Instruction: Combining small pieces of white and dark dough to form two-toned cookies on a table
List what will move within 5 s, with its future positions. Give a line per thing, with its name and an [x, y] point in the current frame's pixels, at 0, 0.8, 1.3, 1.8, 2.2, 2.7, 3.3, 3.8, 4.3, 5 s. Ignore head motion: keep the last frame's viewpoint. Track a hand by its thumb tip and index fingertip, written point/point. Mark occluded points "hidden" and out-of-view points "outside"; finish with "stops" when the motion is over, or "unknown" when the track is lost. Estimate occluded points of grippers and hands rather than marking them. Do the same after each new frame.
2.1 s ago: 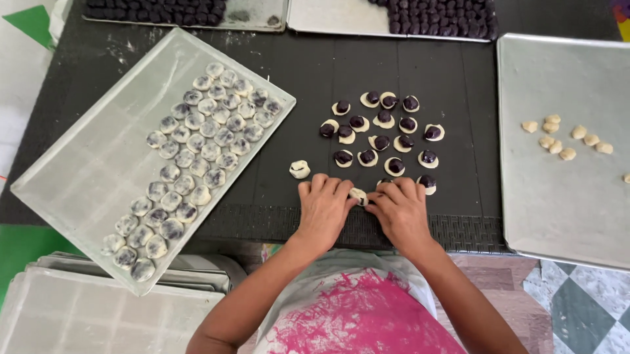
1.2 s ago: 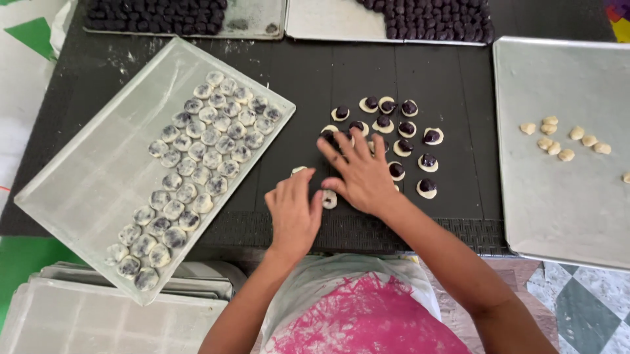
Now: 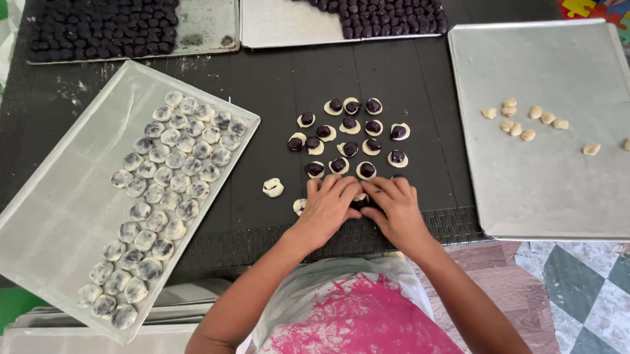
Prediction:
white dough piece with dark filling: [360, 200] [379, 202] [383, 205] [377, 207] stops
white dough piece with dark filling: [398, 179] [398, 179] [398, 179] [398, 179] [398, 179] [401, 183] [405, 188] [401, 193] hidden hidden
left hand: [364, 214]/[360, 192] [383, 192]/[384, 204] [385, 201]/[388, 199] [373, 210]/[370, 187] [380, 213]/[377, 206] [337, 187]/[336, 178] [403, 194]/[399, 191] [400, 193]/[395, 188] [426, 183]/[424, 180] [416, 193]/[432, 157]
right hand: [362, 210]/[363, 186] [382, 205]/[385, 194] [382, 215]/[387, 209] [384, 216]/[389, 197] [377, 207]/[381, 205] [342, 188]/[340, 144] [404, 183]/[403, 179] [400, 199]/[403, 186] [418, 186]/[425, 178] [420, 196]/[428, 194]

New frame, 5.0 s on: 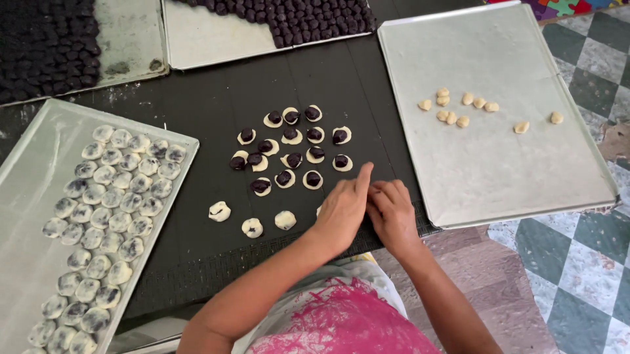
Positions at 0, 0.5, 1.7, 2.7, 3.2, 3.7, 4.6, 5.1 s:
white dough piece with dark filling: [342, 162] [342, 162] [342, 162] [343, 172] [357, 166] [364, 170] [350, 172] hidden
left hand: [359, 197]/[368, 161] [357, 197]/[354, 194] [333, 163]/[333, 153] [342, 168]/[342, 161] [359, 160]/[362, 161] [361, 167]/[363, 161] [346, 176]/[350, 174] [315, 184]/[311, 173]
right hand: [363, 200]/[370, 197] [357, 206]/[365, 205] [354, 165]/[342, 135] [341, 176]/[346, 166] [353, 162]/[358, 162] [354, 179]/[362, 162] [350, 174]/[356, 171] [317, 148]/[312, 114]

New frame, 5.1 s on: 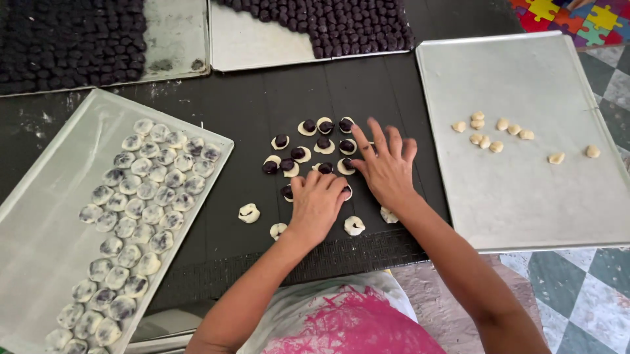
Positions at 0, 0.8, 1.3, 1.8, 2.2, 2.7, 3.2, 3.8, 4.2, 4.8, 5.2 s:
left hand: [349, 195]/[346, 184] [344, 205]/[339, 192] [359, 190]/[355, 180] [361, 188]/[365, 188] [353, 196]/[361, 169] [346, 196]/[349, 196] [318, 188]/[314, 177] [320, 199]/[311, 182] [318, 197]/[318, 191] [319, 180]/[323, 175] [320, 196]/[324, 160]
right hand: [354, 160]/[354, 126] [343, 203]/[342, 192] [350, 192]/[351, 181] [357, 200]/[361, 196] [351, 195]/[356, 195] [350, 196]/[357, 193] [319, 167]/[314, 136] [320, 199]/[317, 195] [320, 197]/[319, 187] [322, 200]/[321, 182] [325, 203]/[329, 192]

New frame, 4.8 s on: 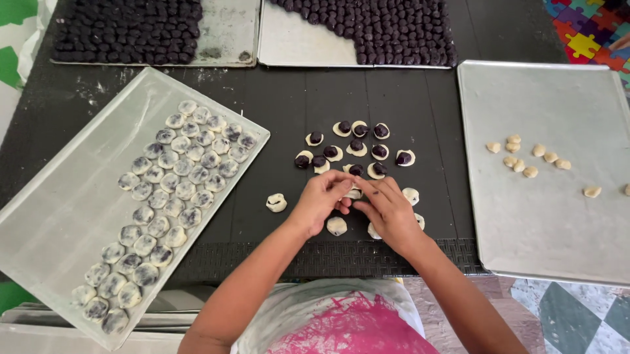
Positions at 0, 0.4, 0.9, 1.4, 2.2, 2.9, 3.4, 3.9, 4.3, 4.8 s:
left hand: [351, 182]/[354, 178] [351, 198]/[360, 162] [355, 206]/[346, 197] [327, 193]/[334, 169] [322, 197]/[316, 185] [326, 197]/[324, 195] [320, 180]/[323, 180] [310, 197]/[311, 164] [317, 194]/[314, 186] [314, 204]/[305, 178]
right hand: [355, 200]/[357, 183] [354, 205]/[360, 194] [356, 209]/[362, 202] [342, 181]/[352, 167] [320, 195]/[322, 195] [318, 204]/[316, 178] [321, 198]/[318, 187] [314, 193]/[323, 195] [320, 200]/[325, 196] [326, 196]/[328, 185]

